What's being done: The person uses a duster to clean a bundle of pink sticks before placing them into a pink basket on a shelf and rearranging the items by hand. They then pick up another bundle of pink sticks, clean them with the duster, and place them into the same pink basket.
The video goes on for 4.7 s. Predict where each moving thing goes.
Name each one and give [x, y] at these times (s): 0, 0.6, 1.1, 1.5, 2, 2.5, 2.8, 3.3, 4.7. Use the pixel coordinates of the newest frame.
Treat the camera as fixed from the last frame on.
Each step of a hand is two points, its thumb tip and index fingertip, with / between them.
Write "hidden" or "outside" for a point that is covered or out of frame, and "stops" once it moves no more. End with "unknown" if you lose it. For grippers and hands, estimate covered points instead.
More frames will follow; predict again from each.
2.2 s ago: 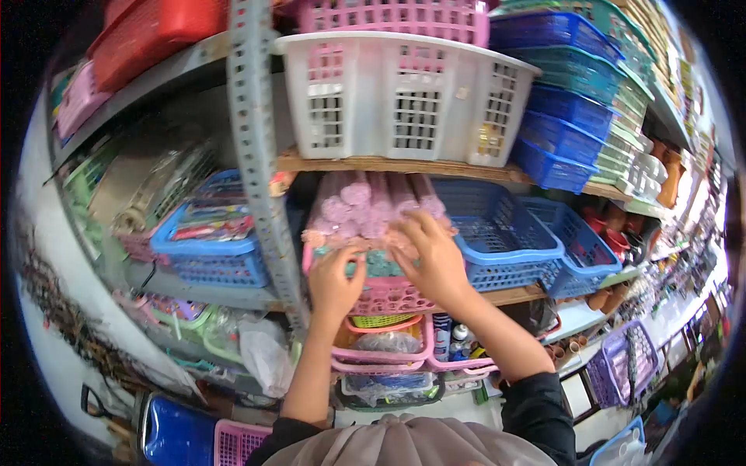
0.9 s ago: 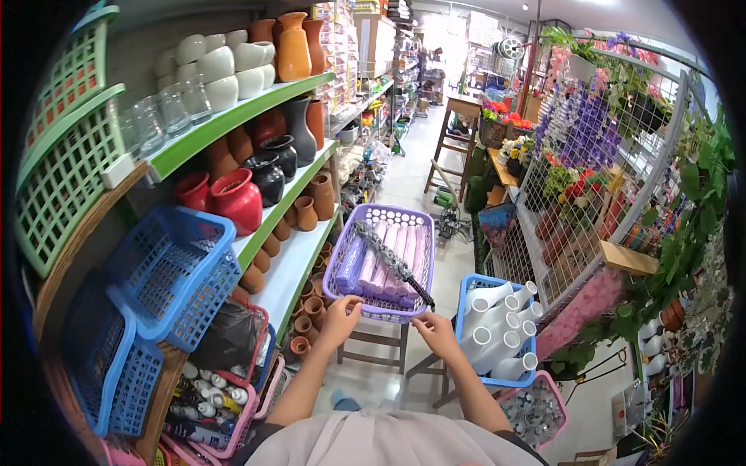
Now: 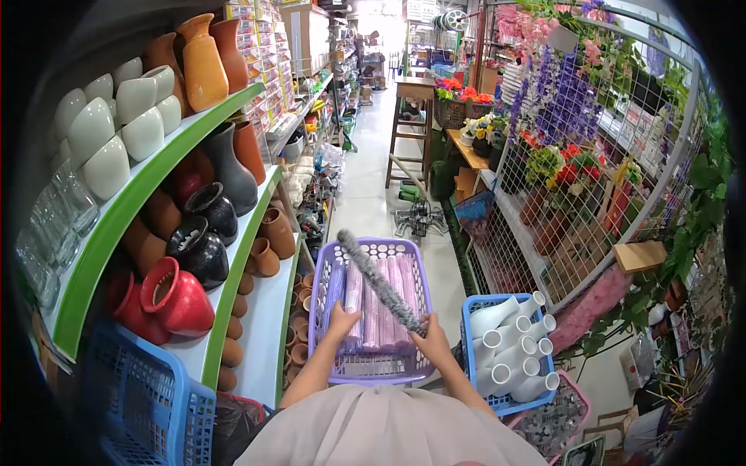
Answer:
gray fluffy duster: [384, 288] [380, 343] [426, 390] [431, 421] [475, 373] [433, 441] [472, 388] [434, 439] [356, 330]
bundle of pink sticks: [353, 296] [384, 296] [414, 362] [415, 403] [415, 416] [429, 406] [430, 412] [434, 407] [318, 453]
left hand: [359, 312]/[343, 299] [360, 306]/[382, 313] [391, 380]/[408, 377] [391, 421]/[405, 406] [397, 433]/[409, 416] [406, 421]/[421, 413] [407, 421]/[432, 417] [409, 420]/[424, 403] outside/[306, 452]
right hand: [411, 333]/[423, 324] [447, 370]/[449, 355] [488, 412]/[498, 398] [495, 433]/[502, 420] [505, 429]/[514, 418] [508, 442]/[518, 430] [514, 434]/[523, 423] [501, 444]/[510, 432] [406, 347]/[408, 332]

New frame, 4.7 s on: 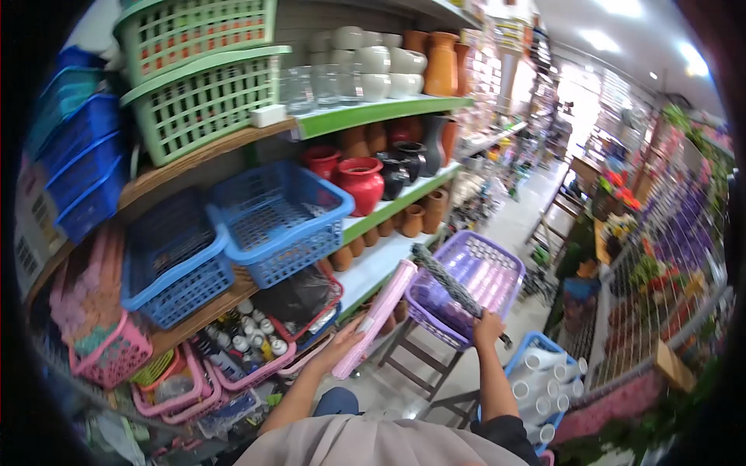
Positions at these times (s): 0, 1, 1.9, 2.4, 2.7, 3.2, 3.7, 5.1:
bundle of pink sticks: [377, 317] [200, 395] [59, 302] [74, 270] [75, 273] [81, 276] [81, 276] hidden
left hand: [364, 335]/[365, 316] [179, 426]/[169, 392] [53, 332]/[43, 319] [58, 304]/[49, 292] [60, 302]/[47, 288] [61, 325]/[53, 309] [155, 378]/[158, 378] [444, 302]/[447, 299]
right hand: [475, 320]/[484, 311] [217, 387]/[214, 359] [76, 327]/[59, 315] [73, 280]/[68, 267] [70, 287]/[71, 265] [82, 307]/[75, 283] [187, 400]/[190, 392] [487, 323]/[492, 315]

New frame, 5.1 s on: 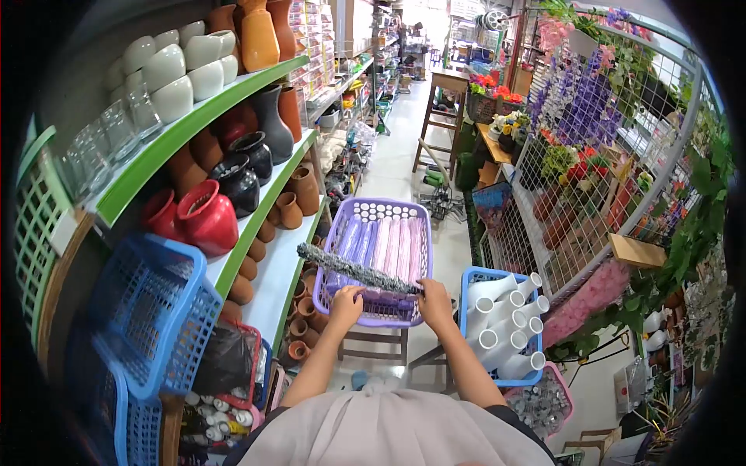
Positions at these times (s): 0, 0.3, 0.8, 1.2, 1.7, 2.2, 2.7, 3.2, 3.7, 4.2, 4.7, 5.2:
gray fluffy duster: [364, 274] [365, 262] [405, 224] [398, 227] [436, 211] [351, 262] [396, 269] [469, 266] [420, 348] [453, 316] [409, 366] [460, 310]
bundle of pink sticks: [380, 248] [380, 248] [380, 253] [366, 238] [355, 217] [361, 218] [399, 245] [427, 275] [421, 304] [405, 330] [401, 322] [416, 324]
left hand: [361, 296]/[363, 289] [368, 286]/[363, 279] [384, 274]/[368, 268] [363, 249]/[367, 255] [345, 233]/[363, 235] [346, 227]/[364, 239] [380, 252]/[397, 267] [408, 275]/[427, 288] [398, 315]/[413, 310] [388, 336]/[406, 341] [378, 336]/[393, 332] [392, 335]/[403, 324]
right hand: [418, 296]/[419, 286] [408, 296]/[414, 288] [418, 283]/[428, 281] [416, 285]/[426, 281] [428, 278]/[437, 271] [406, 297]/[411, 282] [442, 306]/[454, 300] [480, 333]/[493, 326] [479, 370]/[489, 359] [476, 378]/[485, 367] [471, 382]/[479, 368] [481, 373]/[493, 362]

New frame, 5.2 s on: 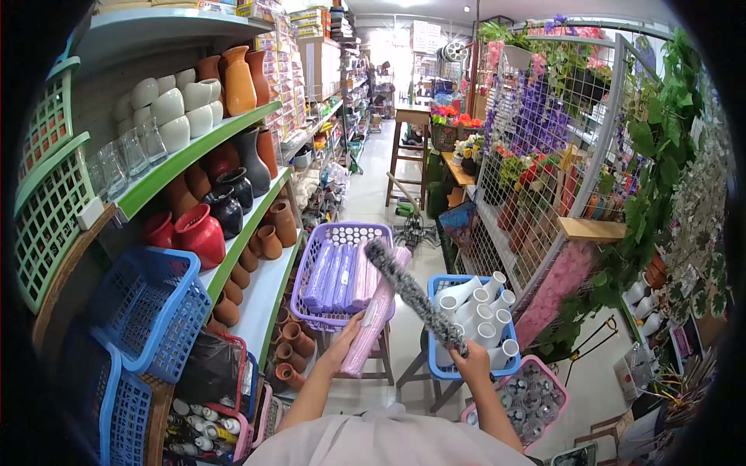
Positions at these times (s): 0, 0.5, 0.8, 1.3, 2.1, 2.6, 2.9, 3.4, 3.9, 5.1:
gray fluffy duster: [416, 298] [383, 344] [375, 337] [347, 332] [348, 255] [339, 268] [345, 273] stops
bundle of pink sticks: [377, 311] [379, 306] [369, 300] [329, 290] [289, 255] [278, 267] [287, 294] [232, 375] outside hidden
left hand: [357, 323]/[368, 316] [356, 319]/[368, 310] [348, 317]/[359, 311] [315, 315]/[329, 314] [279, 272]/[292, 269] [270, 288]/[275, 280] [289, 319]/[281, 303] [270, 414]/[241, 397] outside unknown
right hand: [447, 356]/[457, 345] [441, 364]/[451, 350] [433, 359]/[442, 351] [399, 346]/[404, 335] [364, 272]/[374, 266] [348, 281]/[355, 261] [302, 305]/[301, 287] [248, 392]/[238, 371] outside unknown

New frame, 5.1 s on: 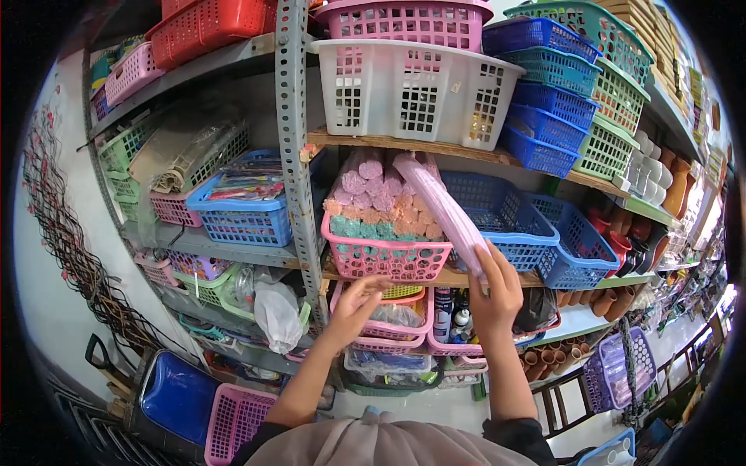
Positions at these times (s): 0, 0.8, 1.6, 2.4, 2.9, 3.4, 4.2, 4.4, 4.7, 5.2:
gray fluffy duster: [631, 363] [631, 363] [631, 363] [631, 363] [631, 363] [631, 363] [631, 363] [632, 357] [627, 359] [657, 368]
bundle of pink sticks: [444, 214] [398, 163] [403, 163] [402, 165] hidden hidden hidden hidden hidden hidden
left hand: [381, 296]/[387, 279] [378, 179]/[373, 155] [374, 177]/[364, 161] [392, 198]/[395, 183] [538, 361]/[549, 357] [605, 394]/[615, 387] [624, 378]/[625, 376] [617, 381]/[617, 377] [614, 388]/[612, 383] [623, 364]/[619, 372]
right hand: [477, 272]/[482, 247] [403, 184]/[395, 168] [402, 177]/[405, 171] [445, 271]/[448, 261] [537, 378]/[543, 370] [606, 401]/[613, 392] [632, 393]/[633, 391] [633, 390]/[640, 385] [628, 390]/[634, 389] [642, 394]/[641, 403]

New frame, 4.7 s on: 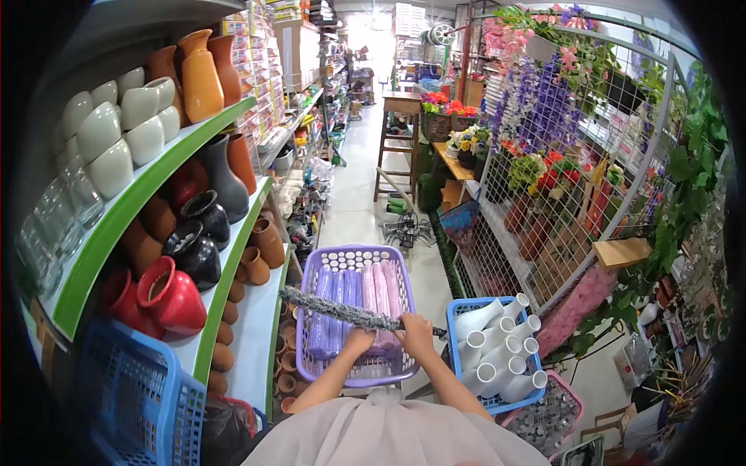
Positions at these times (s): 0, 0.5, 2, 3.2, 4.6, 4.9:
gray fluffy duster: [346, 312] [395, 276] [368, 321] [360, 318] [367, 296] [395, 273]
bundle of pink sticks: [369, 301] [358, 302] [361, 280] [350, 297] [348, 286] [343, 297]
left hand: [376, 334]/[367, 327] [349, 313]/[358, 317] [340, 299]/[356, 301] [339, 304]/[342, 291] [336, 320]/[330, 302] [327, 330]/[320, 309]
right hand: [396, 333]/[401, 320] [421, 328]/[434, 328] [431, 340]/[443, 334] [419, 350]/[429, 342] [413, 337]/[425, 332] [417, 321]/[429, 323]

